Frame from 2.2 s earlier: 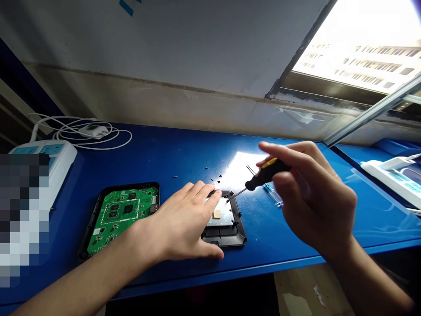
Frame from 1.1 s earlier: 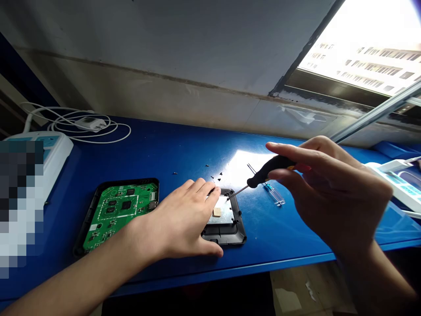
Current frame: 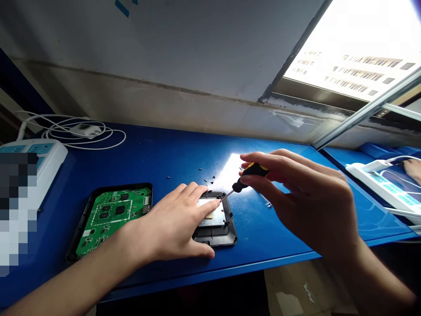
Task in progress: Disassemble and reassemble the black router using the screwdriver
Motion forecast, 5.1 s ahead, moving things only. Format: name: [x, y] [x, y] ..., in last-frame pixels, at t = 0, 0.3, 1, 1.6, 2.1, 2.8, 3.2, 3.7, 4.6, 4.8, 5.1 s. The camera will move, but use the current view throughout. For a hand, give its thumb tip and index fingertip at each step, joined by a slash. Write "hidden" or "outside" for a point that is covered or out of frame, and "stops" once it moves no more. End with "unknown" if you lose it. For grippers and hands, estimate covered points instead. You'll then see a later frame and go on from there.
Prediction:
black and yellow screwdriver: [245, 180] [247, 180] [255, 167] [261, 171] [264, 192] [263, 195] [262, 195] [263, 196] [262, 197] [258, 198] [264, 193]
small black screw: hidden hidden [215, 180] [221, 185] [227, 210] [223, 217] [222, 218] [222, 218] [227, 222] [227, 221] [224, 218]
left hand: [213, 255]/[219, 204] [212, 257]/[218, 206] [214, 257]/[218, 203] [211, 255]/[217, 203] [207, 252]/[215, 202] [211, 244]/[211, 220] [211, 245]/[208, 224] [213, 253]/[217, 224] [218, 243]/[220, 223] stops
right hand: [244, 181]/[241, 160] [243, 178]/[241, 155] [260, 157]/[268, 149] [271, 161]/[276, 152] [276, 179]/[275, 171] [275, 183]/[272, 173] [274, 182]/[272, 174] [274, 183]/[274, 173] [259, 197]/[268, 167] [256, 200]/[261, 169] [266, 192]/[275, 164]

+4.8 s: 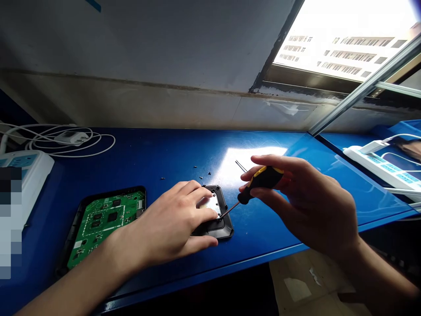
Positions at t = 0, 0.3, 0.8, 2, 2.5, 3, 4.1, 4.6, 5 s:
black and yellow screwdriver: [251, 190] [257, 185] [258, 185] [249, 188] [241, 191] [247, 193] hidden [242, 194] [240, 188]
small black screw: [220, 218] [218, 215] [219, 214] [216, 215] [213, 215] [213, 216] hidden [210, 217] [209, 217]
left hand: [216, 239]/[218, 219] [217, 240]/[216, 221] [217, 240]/[217, 221] [209, 248]/[212, 189] stops
right hand: [250, 193]/[252, 160] [259, 184]/[266, 153] [260, 182]/[267, 153] [259, 192]/[253, 148] [252, 191]/[243, 166] [248, 192]/[249, 168] unknown

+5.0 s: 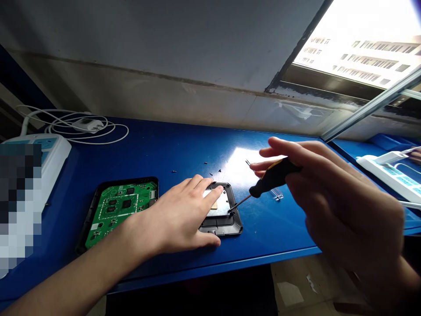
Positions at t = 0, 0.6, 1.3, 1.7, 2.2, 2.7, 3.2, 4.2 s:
black and yellow screwdriver: [263, 185] [268, 181] [267, 184] [269, 199] [265, 187] [260, 192] [261, 188] [263, 196]
right hand: [279, 181]/[270, 144] [287, 173]/[276, 149] [278, 180]/[277, 152] [282, 202]/[270, 178] [284, 190]/[283, 148] [264, 192]/[260, 154] [274, 189]/[267, 152] [272, 197]/[270, 182]

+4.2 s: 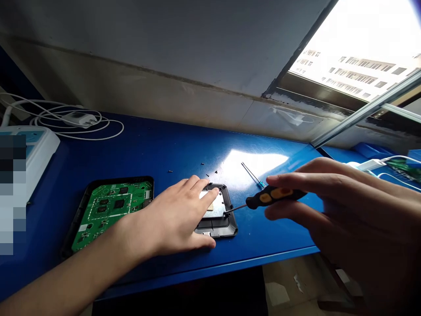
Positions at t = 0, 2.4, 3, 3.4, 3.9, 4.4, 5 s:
black and yellow screwdriver: [263, 198] [261, 196] [264, 145] [244, 143] [245, 152] [230, 162] [227, 163]
small black screw: hidden hidden hidden [218, 171] [217, 184] [209, 196] [208, 196]
left hand: [213, 244]/[217, 194] [213, 242]/[217, 196] [216, 247]/[219, 193] [221, 253]/[218, 187] [213, 228]/[204, 191] [189, 194]/[195, 202] [191, 195]/[197, 202]
right hand: [272, 200]/[272, 185] [271, 193]/[263, 178] [275, 129]/[285, 109] [250, 131]/[257, 119] [260, 134]/[259, 127] [240, 143]/[239, 137] [237, 144]/[237, 138]

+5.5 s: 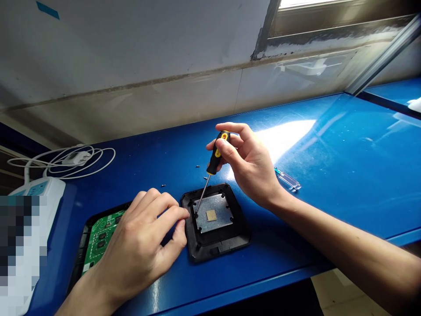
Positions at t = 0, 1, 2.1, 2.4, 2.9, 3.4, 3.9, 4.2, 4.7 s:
left hand: [179, 213]/[189, 218] [180, 215]/[189, 221] [179, 214]/[188, 219] [181, 213]/[187, 219] [185, 215]/[190, 218] [185, 218]/[193, 219] [186, 218]/[195, 218] [186, 220]/[195, 220] [186, 219]/[199, 216]
right hand: [214, 139]/[217, 130] [214, 140]/[217, 131] [217, 141]/[218, 131] [219, 141]/[219, 130] stops

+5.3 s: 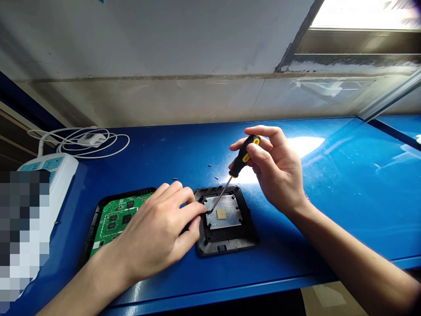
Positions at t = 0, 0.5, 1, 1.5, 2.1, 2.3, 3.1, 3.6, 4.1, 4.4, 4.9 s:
black and yellow screwdriver: [237, 167] [237, 165] [237, 165] [239, 168] [240, 170] [240, 172] [208, 183] [203, 186] [208, 186] [211, 180] [211, 186]
small black screw: [209, 212] [209, 212] [209, 212] [209, 212] [208, 211] [208, 211] [198, 223] [189, 226] [190, 226] [197, 225] [195, 228]
left hand: [197, 212]/[206, 215] [197, 213]/[207, 217] [196, 216]/[206, 217] [196, 220]/[206, 217] [196, 221]/[207, 219] [197, 219]/[206, 221] [195, 220]/[205, 223] [193, 221]/[205, 222] [193, 220]/[201, 226] stops
right hand: [246, 144]/[247, 135] [247, 142]/[248, 134] [247, 143]/[247, 134] [254, 149]/[255, 134] [250, 156]/[259, 136] [248, 162]/[258, 137] [212, 191]/[185, 164] [198, 196]/[179, 165] [211, 186]/[177, 150] [186, 205]/[183, 172] [206, 203]/[179, 159]

